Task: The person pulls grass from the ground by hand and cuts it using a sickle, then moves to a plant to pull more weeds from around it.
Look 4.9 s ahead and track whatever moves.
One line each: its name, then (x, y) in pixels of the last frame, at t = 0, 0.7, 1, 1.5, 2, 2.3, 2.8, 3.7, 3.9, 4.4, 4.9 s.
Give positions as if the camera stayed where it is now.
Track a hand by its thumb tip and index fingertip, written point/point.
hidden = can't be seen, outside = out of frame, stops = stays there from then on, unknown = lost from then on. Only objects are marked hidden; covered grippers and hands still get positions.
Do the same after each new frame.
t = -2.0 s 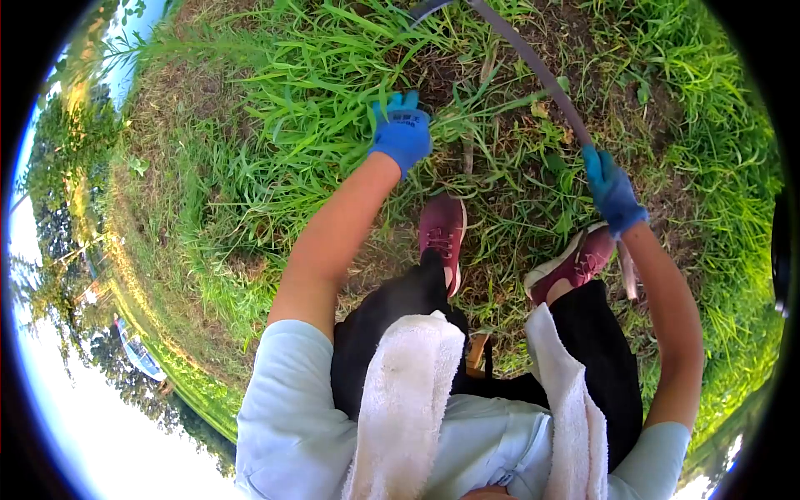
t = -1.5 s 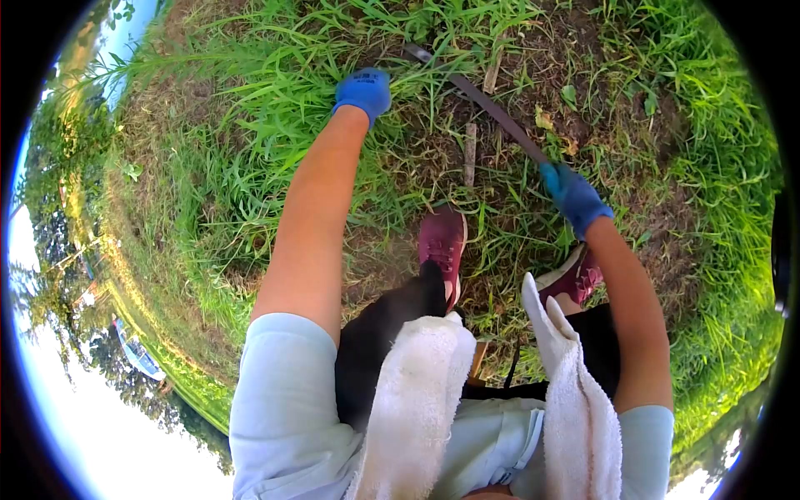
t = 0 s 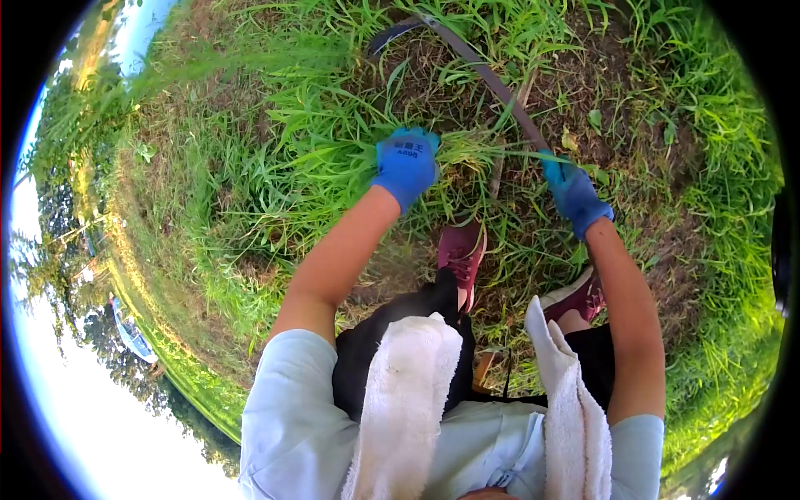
long-handled sickle: (506, 97) (486, 141) (509, 157) (503, 168) (569, 189) (483, 155) (549, 177) (499, 156) (438, 182) (438, 181) (418, 186)
bunch of long grass and weeds: (419, 150) (377, 139) (389, 136) (410, 182) (445, 241) (390, 181) (397, 215) (382, 228) (350, 207) (336, 202) (338, 207)
left hand: (428, 162)/(426, 148) (383, 137)/(377, 117) (398, 145)/(391, 134) (416, 181)/(410, 173) (445, 236)/(447, 230) (386, 185)/(384, 160) (397, 220)/(396, 211) (389, 231)/(385, 209) (347, 209)/(338, 184) (336, 211)/(324, 196) (339, 214)/(333, 209)
right hand: (545, 161)/(551, 170) (534, 183)/(549, 192) (567, 214)/(578, 214) (564, 219)/(574, 218) (621, 262)/(626, 264) (540, 215)/(551, 214) (602, 238)/(607, 239) (555, 226)/(564, 222) (491, 215)/(507, 208) (483, 214)/(499, 217) (466, 204)/(483, 201)

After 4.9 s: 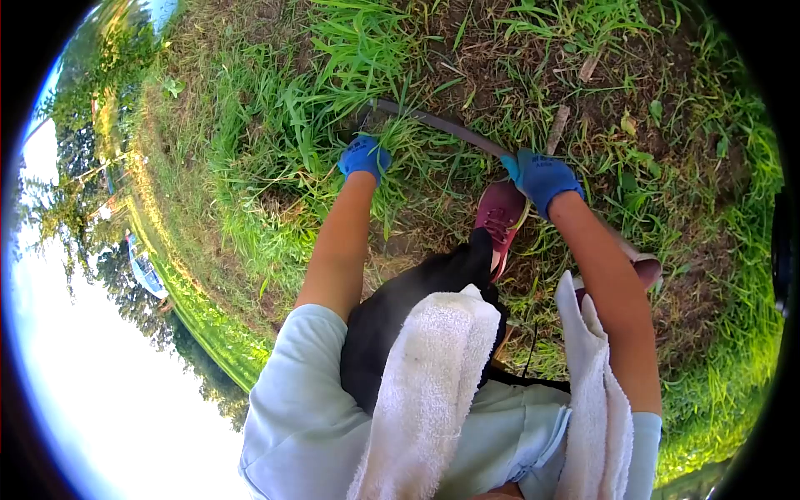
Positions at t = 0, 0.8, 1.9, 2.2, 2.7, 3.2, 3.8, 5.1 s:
long-handled sickle: (469, 136) (575, 155) (526, 152) (561, 83) (495, 76) (553, 48) (538, 97) (551, 82)
bunch of long grass and weeds: (378, 147) (405, 218) hidden hidden hidden hidden hidden hidden
handful of green weeds: hidden hidden (378, 48) (378, 48) (373, 28) (407, 30) (403, 120) (381, 51)
left hand: (378, 155)/(371, 149) (406, 225)/(402, 217) (407, 159)/(411, 160) (436, 121)/(436, 112) (384, 59)/(384, 55) (448, 48)/(445, 44) (408, 119)/(406, 109) (385, 56)/(385, 50)
right hand: (518, 164)/(534, 165) (637, 222)/(642, 222) (591, 210)/(605, 209) (614, 190)/(621, 194) (546, 140)/(561, 150) (590, 131)/(601, 145) (591, 169)/(592, 183) (603, 166)/(613, 173)

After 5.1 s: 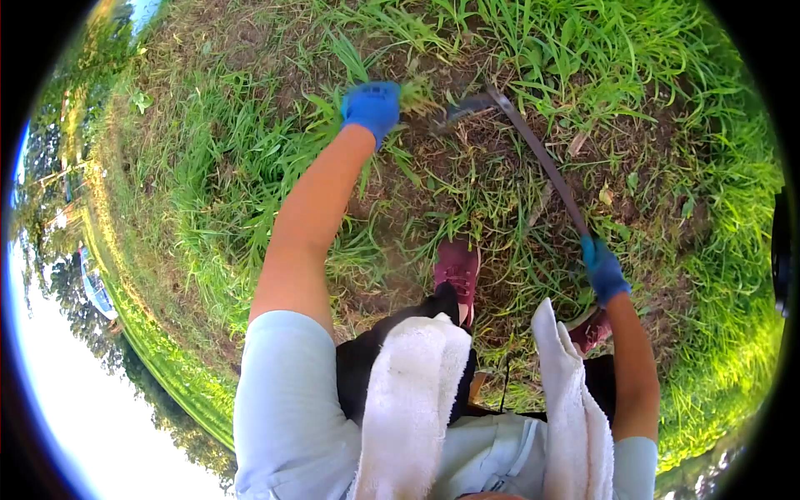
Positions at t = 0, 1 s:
long-handled sickle: (540, 152) (503, 146)
handful of green weeds: (372, 102) (363, 147)
left hand: (382, 113)/(381, 105) (377, 175)/(380, 144)
right hand: (581, 236)/(587, 239) (552, 230)/(559, 238)

